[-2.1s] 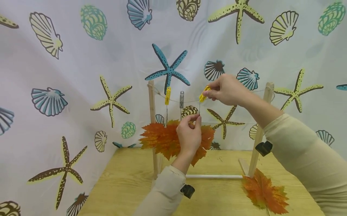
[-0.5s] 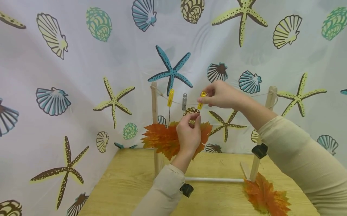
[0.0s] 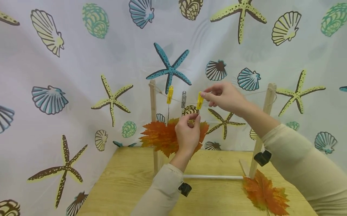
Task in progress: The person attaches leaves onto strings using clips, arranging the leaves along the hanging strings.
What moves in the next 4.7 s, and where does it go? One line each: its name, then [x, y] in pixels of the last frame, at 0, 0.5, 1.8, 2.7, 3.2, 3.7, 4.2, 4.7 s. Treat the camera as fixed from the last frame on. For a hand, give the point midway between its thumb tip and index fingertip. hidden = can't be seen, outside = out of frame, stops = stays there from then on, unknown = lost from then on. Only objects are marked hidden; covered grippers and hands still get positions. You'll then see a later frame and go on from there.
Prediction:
left hand: [188, 115] [187, 114] [195, 123] [195, 127] [197, 128] [203, 133] [208, 141] [213, 145]
right hand: [190, 96] [192, 97] [198, 117] [205, 130] [209, 138] [214, 144] [219, 154] [225, 161]

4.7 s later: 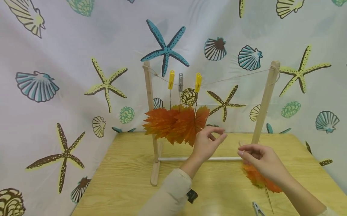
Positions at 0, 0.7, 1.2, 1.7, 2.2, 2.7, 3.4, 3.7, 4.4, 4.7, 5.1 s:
left hand: [212, 130] [218, 142] [218, 146] [218, 151] [222, 159] [229, 167] [238, 173] [242, 177] [249, 182] [251, 184] [254, 184]
right hand: [223, 145] [224, 158] [227, 163] [230, 168] [231, 177] [235, 184] [243, 188] [246, 191] [248, 198] [248, 200] [247, 201]

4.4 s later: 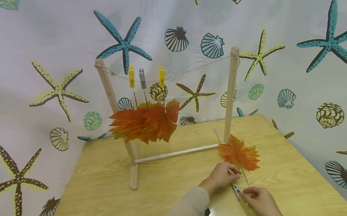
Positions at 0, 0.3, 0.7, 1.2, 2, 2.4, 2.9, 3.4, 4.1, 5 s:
orange maple leaf: [239, 154] [239, 154] [239, 154] [239, 154] [239, 155] [236, 156] [236, 159] [228, 158] [212, 155] [205, 157]
gray clothespin: [237, 191] [237, 191] [238, 192] [237, 192] [243, 196] [243, 195] [245, 194] [243, 194] [243, 185] [239, 168]
left hand: [224, 168] [226, 169] [230, 168] [229, 168] [231, 168] [233, 167] [233, 171] [231, 171] [222, 160] [210, 143]
right hand: [225, 184] [225, 185] [224, 187] [224, 186] [230, 188] [231, 184] [232, 183] [230, 185] [229, 176] [226, 161]

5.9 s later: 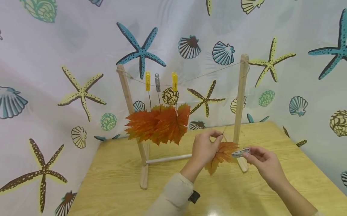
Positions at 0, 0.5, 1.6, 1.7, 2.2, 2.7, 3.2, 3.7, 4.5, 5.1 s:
orange maple leaf: [220, 155] [214, 156] [209, 147] [207, 146] [208, 142] [202, 134] [201, 128] [197, 123] [195, 120] [193, 118]
gray clothespin: [240, 153] [239, 141] [231, 121] [228, 118] [222, 106] [213, 98] [207, 89] [203, 80] [199, 74] [197, 76]
left hand: [209, 133] [204, 128] [201, 120] [200, 118] [198, 112] [192, 107] [190, 100] [187, 98] [185, 94] [185, 92]
right hand: [228, 147] [226, 137] [217, 119] [215, 116] [208, 104] [200, 97] [195, 90] [193, 82] [188, 74] [186, 77]

